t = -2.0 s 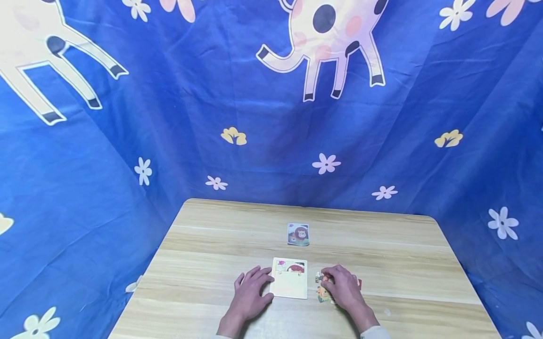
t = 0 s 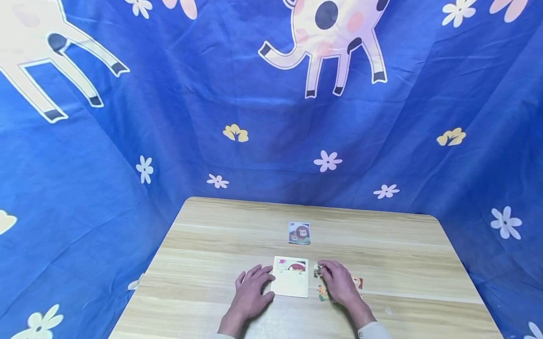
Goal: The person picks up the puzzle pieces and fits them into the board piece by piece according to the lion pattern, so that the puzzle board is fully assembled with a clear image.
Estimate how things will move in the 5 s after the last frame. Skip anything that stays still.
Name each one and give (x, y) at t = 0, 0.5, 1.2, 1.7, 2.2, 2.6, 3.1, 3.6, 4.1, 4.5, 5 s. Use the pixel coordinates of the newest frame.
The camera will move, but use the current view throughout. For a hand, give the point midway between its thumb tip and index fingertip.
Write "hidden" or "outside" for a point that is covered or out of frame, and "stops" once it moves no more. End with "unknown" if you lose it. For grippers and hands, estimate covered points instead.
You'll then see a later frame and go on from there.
dark green and orange puzzle piece: (318, 270) (317, 270) (304, 271) (294, 274) (287, 275) (283, 275) stops
right hand: (306, 267) (302, 271) (288, 272) (278, 273) (271, 275) (267, 275) (266, 274) (267, 277) (267, 276) (273, 273) (295, 274)

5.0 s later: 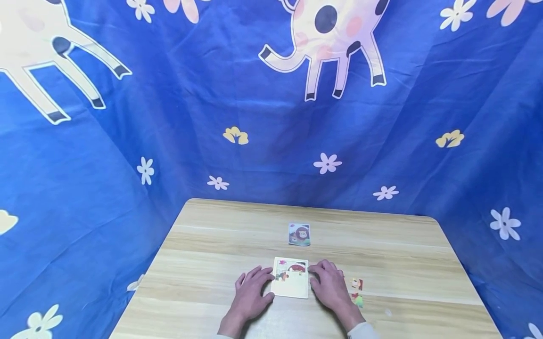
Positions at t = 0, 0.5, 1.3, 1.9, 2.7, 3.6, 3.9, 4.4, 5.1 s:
red lion mane puzzle piece: hidden hidden (340, 279) (341, 277) (343, 278) (327, 275) (318, 275) (307, 274) (294, 276)
right hand: (295, 275) (313, 276) (325, 277) (326, 278) (328, 281) (312, 277) (304, 276) (291, 276) (279, 280)

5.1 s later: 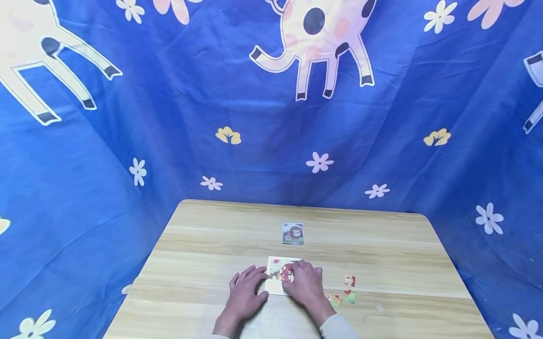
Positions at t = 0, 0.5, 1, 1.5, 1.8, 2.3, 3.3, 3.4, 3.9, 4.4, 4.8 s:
right hand: (272, 277) (271, 277) (269, 276) (269, 277) (268, 278) (272, 274) (316, 276) (320, 278) (336, 282) stops

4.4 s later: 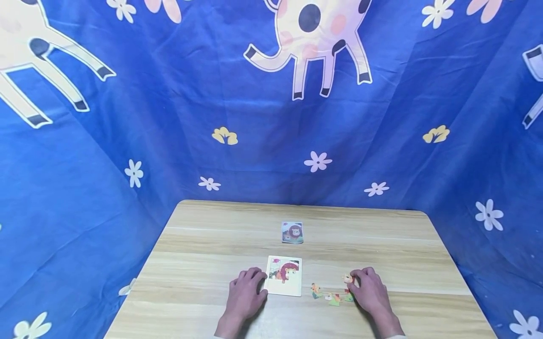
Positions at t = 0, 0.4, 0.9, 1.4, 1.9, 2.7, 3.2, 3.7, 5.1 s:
lion face puzzle piece: (350, 281) (348, 282) (346, 281) (339, 274) (321, 270) (298, 271) (292, 273) stops
right hand: (336, 282) (336, 284) (334, 281) (328, 274) (310, 269) (286, 272) (280, 273) (279, 272) (276, 276)

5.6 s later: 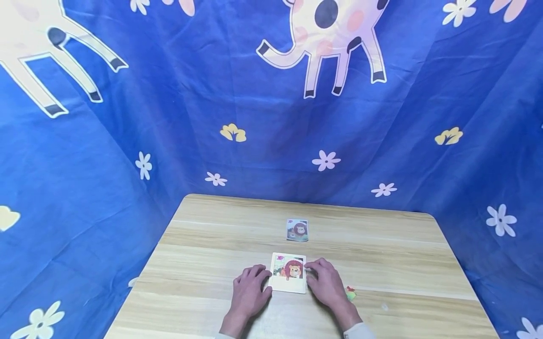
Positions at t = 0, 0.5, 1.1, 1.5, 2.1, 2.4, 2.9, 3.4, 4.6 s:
orange and teal lion cub puzzle piece: (321, 287) (321, 287) (322, 289) (324, 291) (325, 292) (324, 290) (315, 287) (299, 286) (282, 286)
right hand: (293, 273) (302, 282) (307, 291) (308, 295) (309, 297) (308, 295) (301, 290) (285, 288) (268, 292)

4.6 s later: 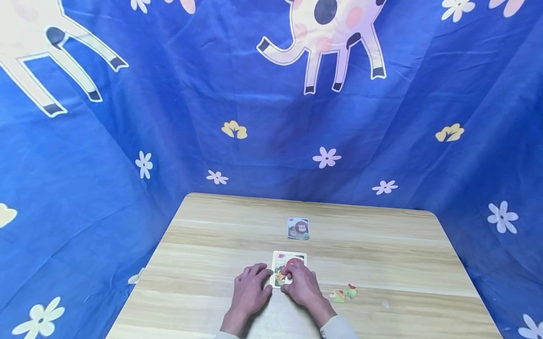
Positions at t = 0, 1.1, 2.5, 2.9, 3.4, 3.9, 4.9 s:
right hand: (268, 285) (264, 278) (287, 281) (298, 283) (309, 286) (316, 290) (326, 299)

